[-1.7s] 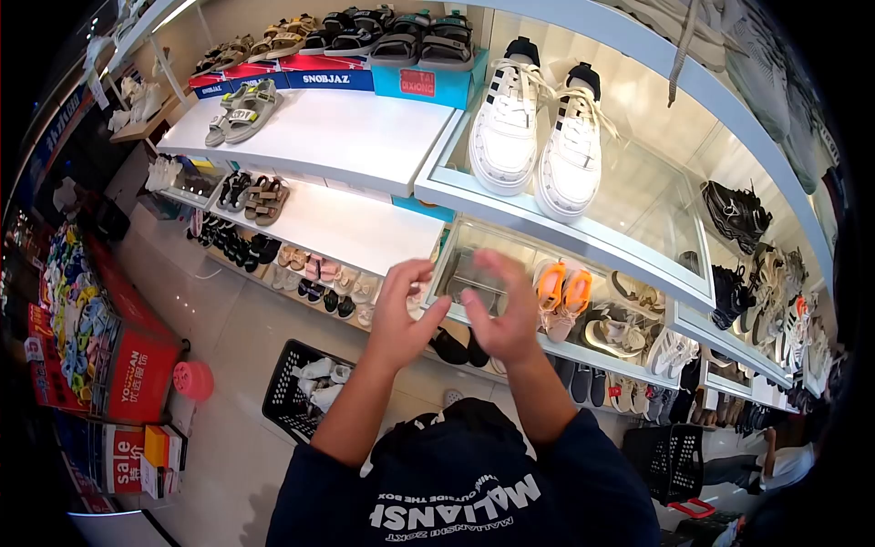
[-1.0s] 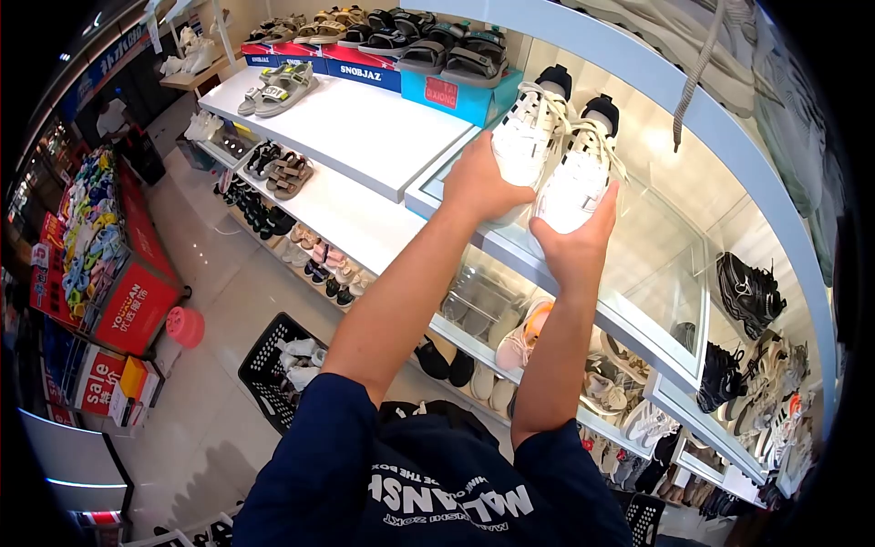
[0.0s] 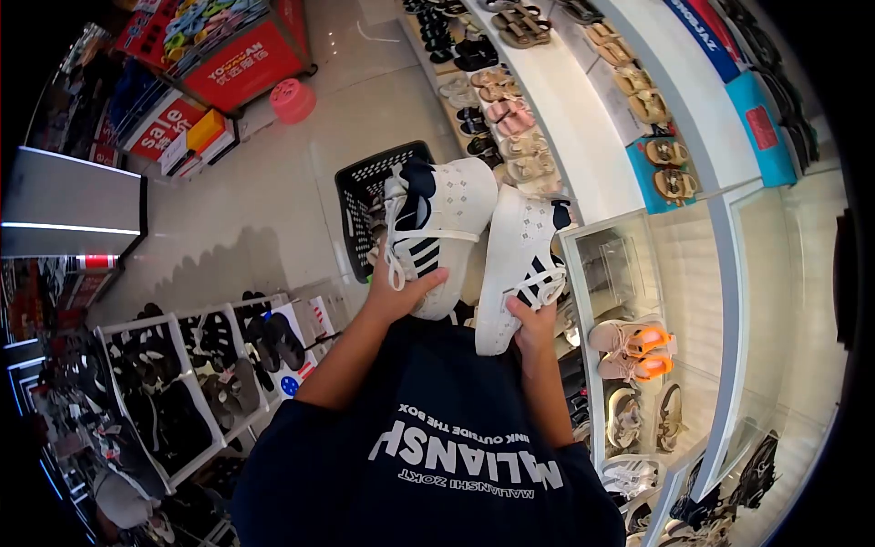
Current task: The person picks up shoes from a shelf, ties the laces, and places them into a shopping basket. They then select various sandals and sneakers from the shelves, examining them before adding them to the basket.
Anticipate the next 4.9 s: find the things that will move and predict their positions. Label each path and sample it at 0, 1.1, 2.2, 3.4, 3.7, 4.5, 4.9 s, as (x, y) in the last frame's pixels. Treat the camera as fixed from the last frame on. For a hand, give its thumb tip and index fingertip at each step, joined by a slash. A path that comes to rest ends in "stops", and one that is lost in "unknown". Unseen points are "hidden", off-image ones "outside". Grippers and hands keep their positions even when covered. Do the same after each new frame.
white sneaker with black stripes: (440, 230) (356, 267) (350, 250) (336, 251) (336, 253) (343, 252) (344, 245)
white sneaker with black stripes: (520, 267) (409, 269) (407, 267) (341, 238) (337, 243) (381, 257) (393, 261)
left hand: (443, 275)/(422, 233) (362, 289)/(357, 281) (379, 273)/(367, 280) (396, 311)/(398, 315) (394, 316)/(390, 324) (386, 319)/(393, 324) (375, 292)/(370, 308)
right hand: (504, 302)/(528, 261) (425, 276)/(440, 268) (423, 275)/(431, 270) (312, 384)/(320, 377) (304, 390)/(304, 373) (391, 303)/(390, 289) (394, 291)/(395, 288)

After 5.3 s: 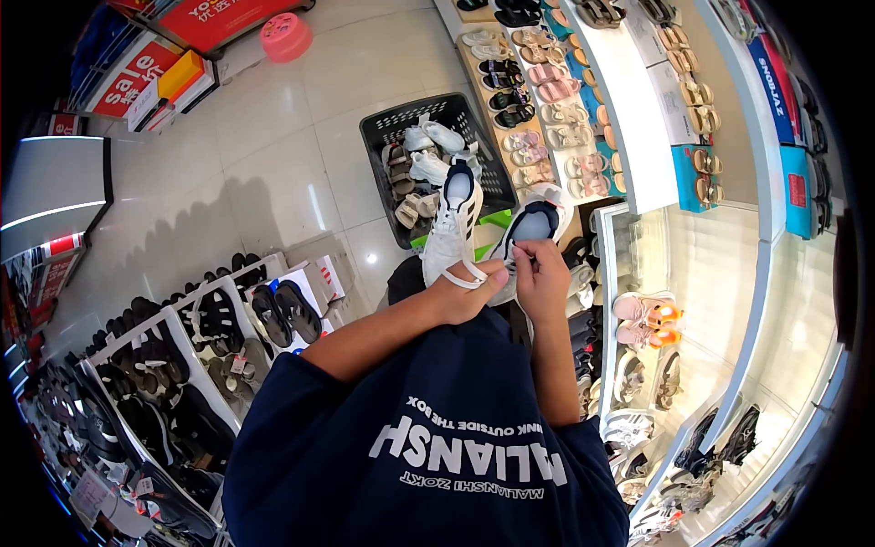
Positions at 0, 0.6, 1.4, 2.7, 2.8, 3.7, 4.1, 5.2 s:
white sneaker with black stripes: (453, 226) (422, 222) (424, 195) (356, 61) stops
white sneaker with black stripes: (529, 231) (475, 199) (454, 198) (384, 62) stops
pair of brown strap sandals: (599, 11) (599, 11) (599, 11) (599, 11) (599, 11) (599, 11) (599, 11) outside
black shopping basket with green handle: (433, 164) (433, 164) (433, 164) (428, 149) (428, 140) (401, 82) (395, 62) (385, 40)
left hand: (503, 273)/(491, 288) (480, 220)/(496, 229) (466, 151)/(474, 174) (471, 227)/(464, 235) (466, 211)/(459, 220) (414, 113)/(409, 125) (396, 75)/(393, 85) (497, 10)/(495, 12)
right hand: (520, 251)/(522, 246) (472, 228)/(474, 196) (459, 216)/(482, 179) (472, 228)/(463, 219) (475, 216)/(472, 210) (426, 102)/(439, 108) (417, 65)/(426, 72) outside

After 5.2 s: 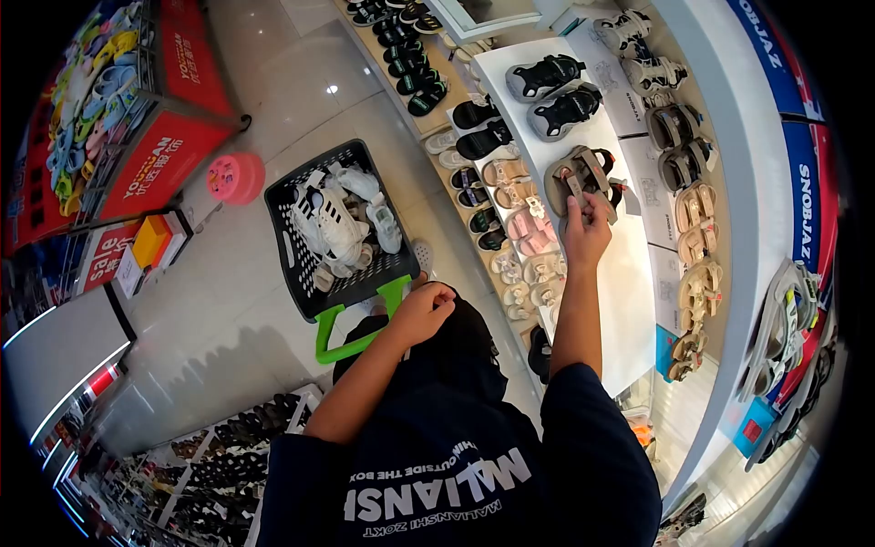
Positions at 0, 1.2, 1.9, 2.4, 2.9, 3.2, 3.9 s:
pair of brown strap sandals: (582, 183) (346, 337) (328, 281) (281, 193) stops
black shopping basket with green handle: (339, 230) (339, 230) (339, 230) (339, 230) (317, 203) (301, 183) (290, 162)
left hand: (453, 307)/(451, 298) (312, 391)/(319, 352) (298, 292)/(299, 293) (322, 302)/(314, 297) (323, 288)/(320, 305) (302, 257)/(300, 269) (288, 219)/(280, 218)
right hand: (571, 199)/(581, 195) (339, 368)/(339, 364) (309, 297)/(314, 291) (330, 305)/(331, 290) (338, 281)/(344, 276) (319, 241)/(324, 237) (324, 202)/(339, 182)

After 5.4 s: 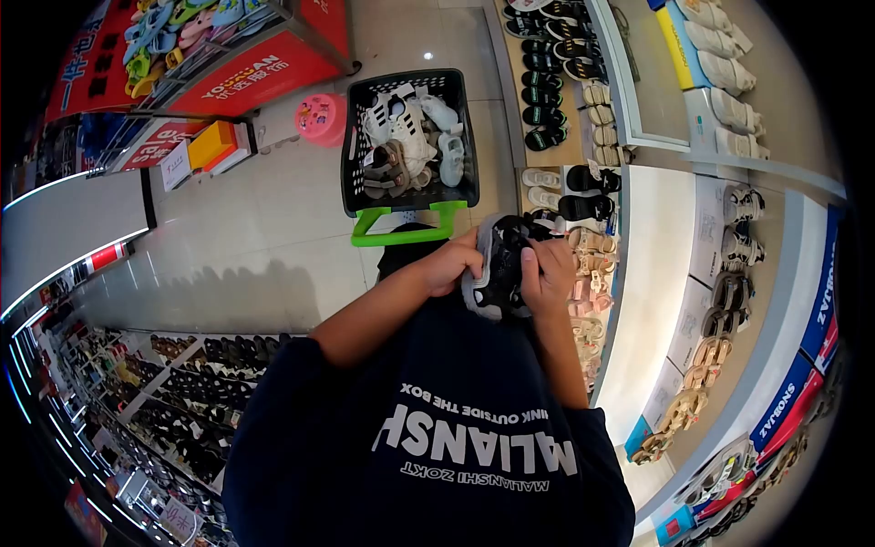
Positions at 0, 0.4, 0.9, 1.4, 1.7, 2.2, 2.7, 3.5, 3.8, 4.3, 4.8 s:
pair of black sandals with grey soles: (509, 263) (439, 229) (434, 213) (440, 195) (439, 177) (455, 288) stops
black shopping basket with green handle: (410, 142) (410, 142) (410, 142) (410, 142) (410, 142) (409, 130) (411, 153) (427, 230) (422, 265) (430, 305) (442, 291)
left hand: (482, 267)/(506, 223) (394, 212)/(410, 182) (391, 174)/(396, 164) (424, 160)/(421, 165) (423, 177)/(408, 170) (439, 229)/(434, 222) (428, 255)/(424, 236) (432, 318)/(430, 302) (435, 355)/(434, 339) (447, 397)/(442, 376) (650, 508)/(665, 504)
right hand: (527, 247)/(527, 239) (423, 215)/(429, 192) (410, 182)/(417, 168) (443, 137)/(444, 146) (438, 137)/(443, 138) (475, 201)/(482, 200) (418, 242)/(426, 230) (430, 319)/(435, 306) (433, 351)/(435, 339) (451, 380)/(449, 365) (660, 535)/(671, 543)

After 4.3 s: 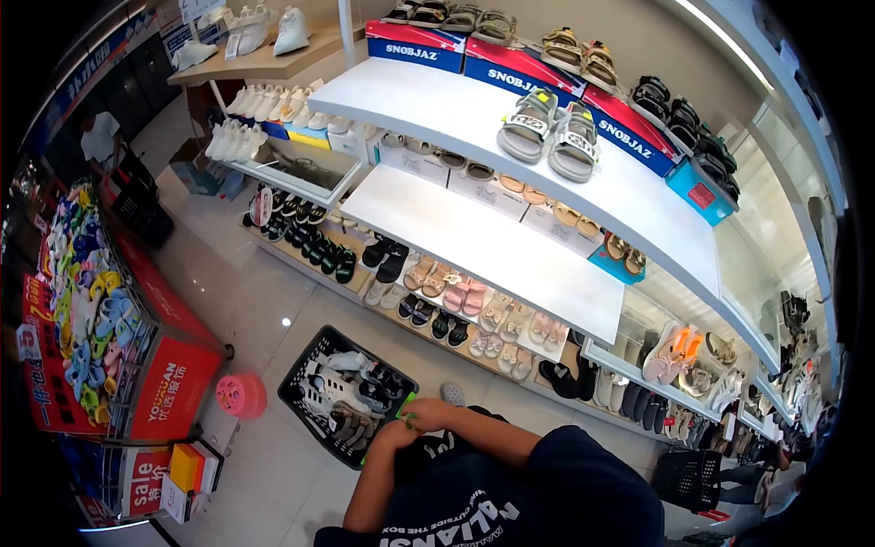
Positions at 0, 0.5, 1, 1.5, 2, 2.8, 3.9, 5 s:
pair of grey sandals with neon accents: (550, 134) (550, 134) (543, 147) (535, 148) (529, 163) (446, 357) (414, 409) (344, 369)
left hand: (424, 432)/(412, 428) (535, 202)/(527, 182) (535, 147)/(540, 117) (548, 163)/(553, 134) (548, 174)/(563, 152) (442, 372)/(441, 352) (399, 420)/(392, 408) (361, 408)/(356, 400)
right hand: (411, 419)/(401, 413) (582, 175)/(594, 152) (575, 167)/(584, 146) (573, 172)/(586, 154) (576, 187)/(595, 170) (478, 359)/(473, 349) (421, 406)/(416, 402) (358, 417)/(354, 405)

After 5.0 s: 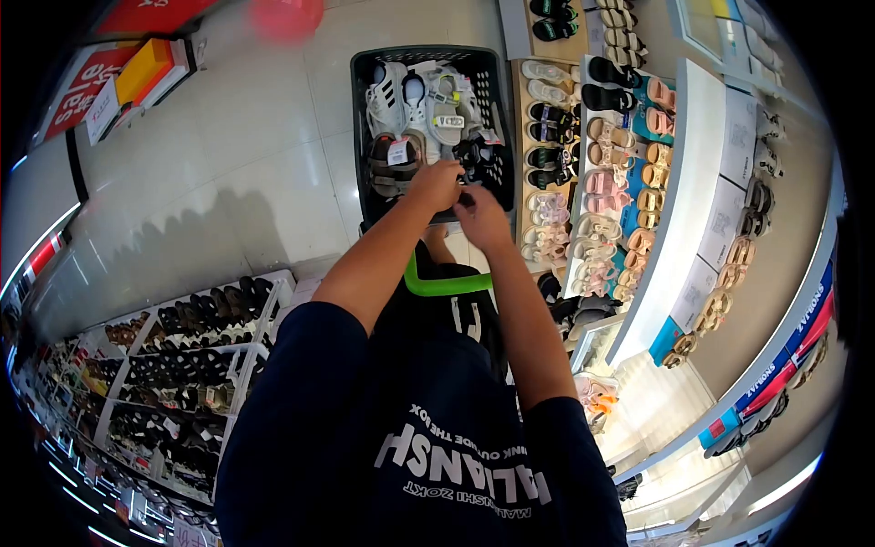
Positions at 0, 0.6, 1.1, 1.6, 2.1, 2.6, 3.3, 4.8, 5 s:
black shopping basket with green handle: (433, 134) (447, 141) (465, 168) (473, 215) (474, 278) (473, 316) (485, 304) (513, 116) (509, 82)
left hand: (458, 189)/(461, 172) (453, 259)/(448, 250) (462, 274)/(448, 269) (459, 304)/(450, 296) (478, 351)/(469, 344) (478, 380)/(471, 373) (471, 372)/(462, 366) (500, 228)/(485, 219) (508, 192)/(492, 187)
right hand: (456, 207)/(464, 186) (473, 263)/(480, 254) (476, 274)/(477, 269) (476, 308)/(478, 301) (489, 348)/(491, 343) (488, 376)/(489, 369) (481, 378)/(484, 367) (516, 231)/(516, 225) (526, 194)/(527, 188)

